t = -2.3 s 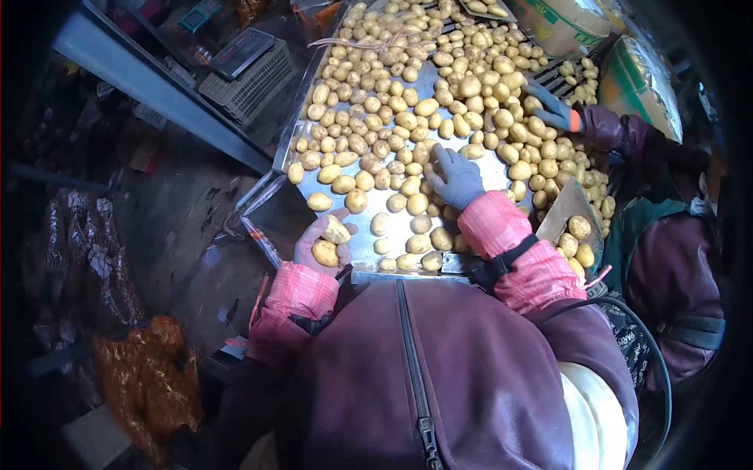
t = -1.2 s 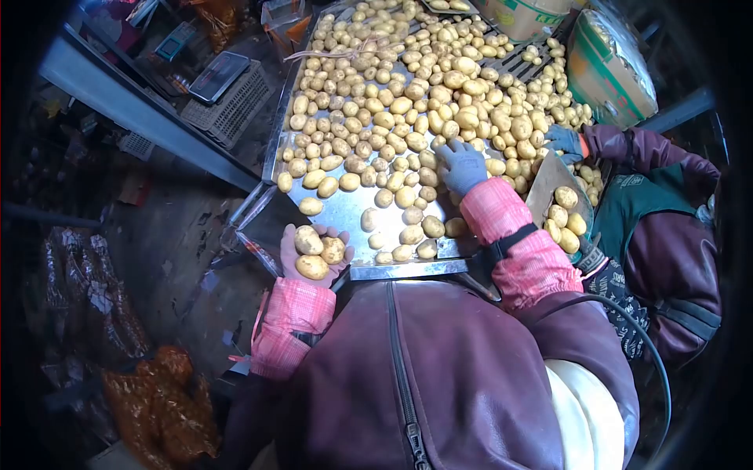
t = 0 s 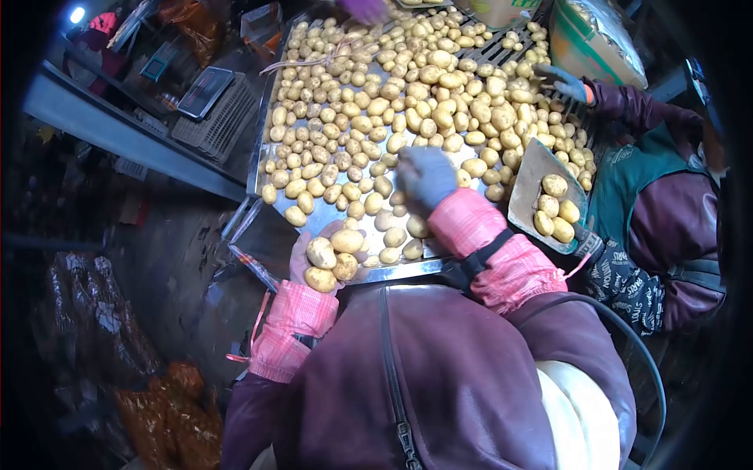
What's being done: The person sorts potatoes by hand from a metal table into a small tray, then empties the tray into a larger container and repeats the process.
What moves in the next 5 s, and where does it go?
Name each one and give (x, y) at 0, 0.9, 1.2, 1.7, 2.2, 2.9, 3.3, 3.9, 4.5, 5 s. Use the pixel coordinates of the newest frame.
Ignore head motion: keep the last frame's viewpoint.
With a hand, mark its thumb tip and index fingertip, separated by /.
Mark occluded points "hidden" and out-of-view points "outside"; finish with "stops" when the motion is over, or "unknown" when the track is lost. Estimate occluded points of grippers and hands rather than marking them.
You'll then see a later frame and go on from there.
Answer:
handful of yellow potatoes: (332, 258) (352, 265) (350, 266) (339, 268) (262, 327) (278, 427) hidden hidden hidden hidden
left hand: (301, 231)/(343, 223) (331, 235)/(366, 231) (327, 239)/(361, 232) (312, 245)/(346, 235) (217, 341)/(229, 320) (296, 456)/(297, 457) (230, 354)/(211, 353) (410, 264)/(413, 240) (365, 252)/(365, 233) (342, 212)/(356, 209)
right hand: (403, 165)/(404, 159) (432, 187)/(441, 166) (437, 182)/(447, 173) (443, 161)/(445, 138) (366, 181)/(352, 161) (231, 401)/(210, 395) (327, 227)/(319, 208) (461, 232)/(470, 195) (427, 152)/(420, 128) (398, 196)/(391, 163)

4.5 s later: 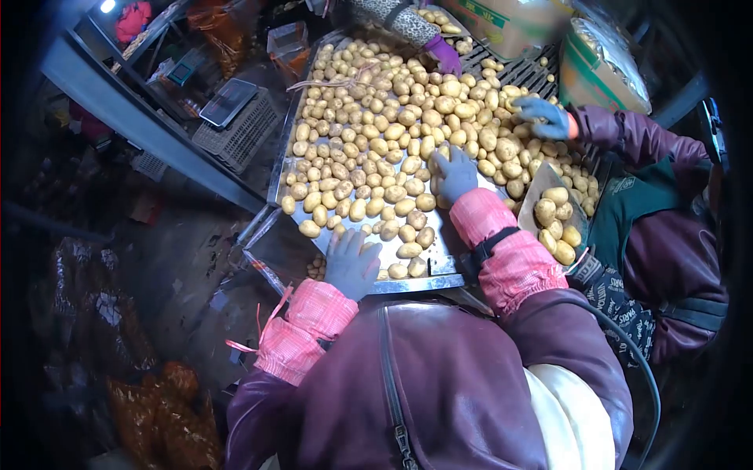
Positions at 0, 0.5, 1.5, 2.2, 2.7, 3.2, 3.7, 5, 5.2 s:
handful of yellow potatoes: hidden (362, 246) (370, 274) (367, 275) (367, 275) (363, 275) (335, 260) (321, 226) (327, 231)
left hand: (376, 265)/(378, 247) (358, 225)/(370, 224) (386, 254)/(392, 253) (376, 251)/(380, 254) (374, 251)/(380, 255) (368, 250)/(378, 254) (322, 231)/(349, 232) (297, 201)/(328, 197) (308, 204)/(333, 203)
right hand: (440, 175)/(434, 152) (411, 213)/(406, 182) (437, 178)/(435, 171) (471, 280)/(468, 275) (483, 296)/(483, 299) (426, 220)/(427, 203) (368, 222)/(366, 190) (374, 142)/(375, 130) (384, 155)/(385, 143)

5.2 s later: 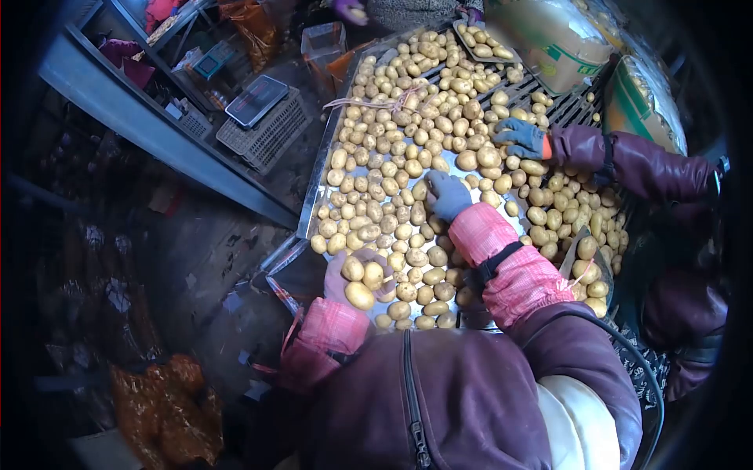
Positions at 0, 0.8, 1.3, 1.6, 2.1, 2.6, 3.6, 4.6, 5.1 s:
handful of yellow potatoes: (361, 282) (378, 282) (392, 282) (383, 279) (381, 307) (415, 309) (422, 312) (268, 452) (278, 450)
pair of large potatoes: hidden hidden hidden hidden hidden (503, 319) (490, 324) (307, 375) hidden
left hand: (343, 252)/(369, 251) (371, 257)/(390, 251) (410, 258)/(417, 263) (371, 249)/(395, 259) (377, 271)/(400, 275) (429, 291)/(445, 284) (426, 286)/(451, 289) (250, 455)/(258, 457) (299, 464)/(300, 469)
right hand: (425, 196)/(427, 182) (457, 185)/(457, 162) (414, 213)/(413, 192) (498, 176)/(498, 155) (404, 307)/(385, 264) (515, 302)/(486, 296) (491, 302)/(477, 297) (287, 369)/(290, 366) (277, 380)/(267, 365)

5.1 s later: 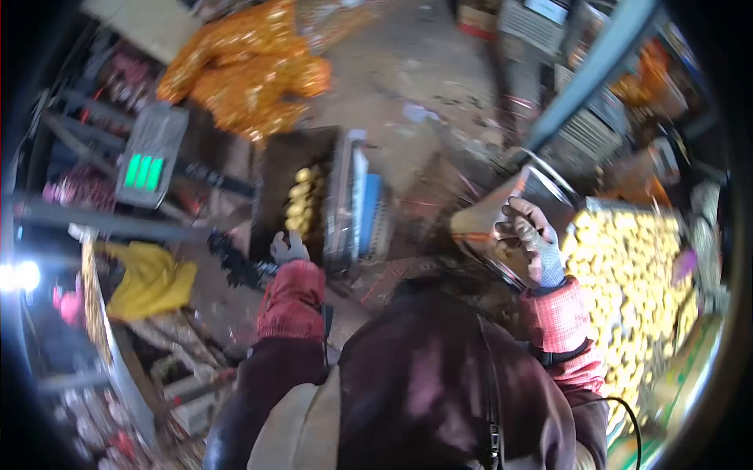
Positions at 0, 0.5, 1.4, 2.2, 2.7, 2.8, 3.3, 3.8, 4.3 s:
handful of yellow potatoes: hidden hidden hidden hidden (561, 284) (563, 288) (554, 295) (562, 280) (566, 265)
left hand: (292, 232)/(279, 233) (543, 306)/(567, 289) (559, 313)/(574, 311) (558, 273)/(571, 263) (581, 281)/(575, 290) (582, 286)/(577, 294) (571, 294)/(570, 299) (579, 278)/(576, 281) (580, 257)/(576, 266)
right hand: (516, 220)/(511, 200) (575, 366)/(580, 359) (597, 353)/(612, 353) (579, 341)/(592, 340) (541, 343)/(571, 324) (541, 334)/(573, 312) (611, 337)/(626, 339) (619, 293)/(629, 290) (580, 268)/(594, 254)

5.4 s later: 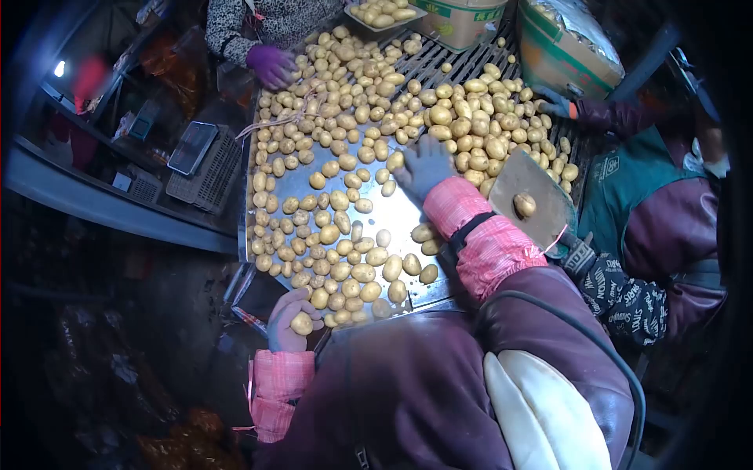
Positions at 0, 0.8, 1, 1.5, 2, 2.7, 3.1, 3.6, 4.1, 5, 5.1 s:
handful of yellow potatoes: (302, 323) (323, 327) (336, 308) (330, 301) (348, 302) (353, 306) (368, 322) (350, 335) (355, 354) (291, 448) (290, 461)
pair of yellow potatoes: hidden hidden hidden hidden hidden hidden hidden hidden hidden (279, 398) (271, 437)
left hand: (294, 304)/(302, 292) (317, 303)/(328, 290) (317, 285)/(345, 276) (297, 280)/(338, 272) (324, 271)/(365, 269) (334, 275)/(373, 273) (361, 305)/(385, 298) (340, 316)/(361, 305) (343, 335)/(361, 325) (268, 456)/(271, 438) (272, 467)/(274, 455)
right hand: (402, 171)/(411, 148) (385, 239)/(388, 228) (359, 248)/(356, 224) (379, 269)/(374, 238) (412, 237)/(408, 224) (470, 246)/(465, 227) (383, 297)/(367, 275) (403, 246)/(397, 236) (400, 226)/(384, 214) (289, 406)/(268, 393) (281, 444)/(260, 432)

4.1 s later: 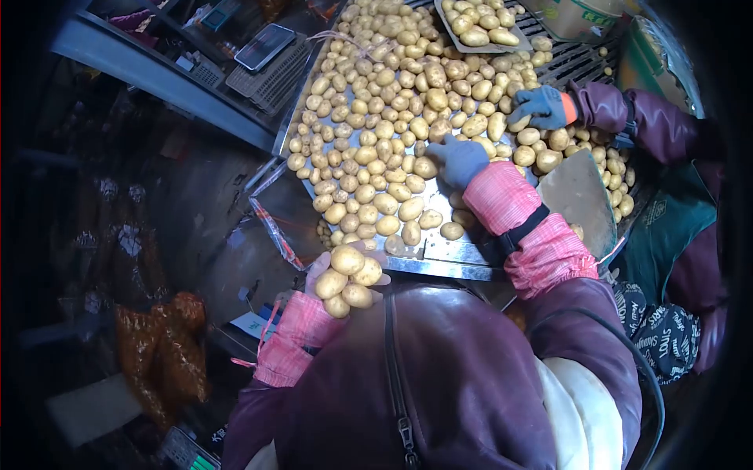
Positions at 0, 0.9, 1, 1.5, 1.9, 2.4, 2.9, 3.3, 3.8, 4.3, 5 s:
plastic scoop with green handle: (482, 23) (482, 23) (482, 23) (482, 23) (482, 23) (407, 59) (413, 112) (283, 259) (233, 430) (213, 428) (217, 323)
handful of yellow potatoes: (347, 280) (248, 353) (242, 367) (261, 382) hidden hidden hidden hidden hidden hidden hidden
pair of yellow potatoes: hidden (255, 297) (232, 334) hidden hidden hidden hidden hidden hidden hidden hidden
left hand: (342, 255)/(365, 252) (222, 353)/(233, 336) (221, 366)/(229, 354) (236, 376)/(240, 373) (237, 361)/(240, 359) (245, 366)/(249, 363) (227, 288)/(231, 277) (215, 311)/(229, 285) (227, 445)/(225, 436) (200, 418)/(201, 421) (172, 347)/(174, 347)
right hand: (442, 172)/(431, 154) (261, 309)/(247, 289) (238, 344)/(224, 325) (222, 254)/(226, 233) (462, 88)/(455, 82) (408, 100)/(408, 91) (446, 166)/(435, 156) (337, 256)/(328, 254) (232, 375)/(230, 378) (219, 346)/(221, 338) (253, 293)/(251, 288)

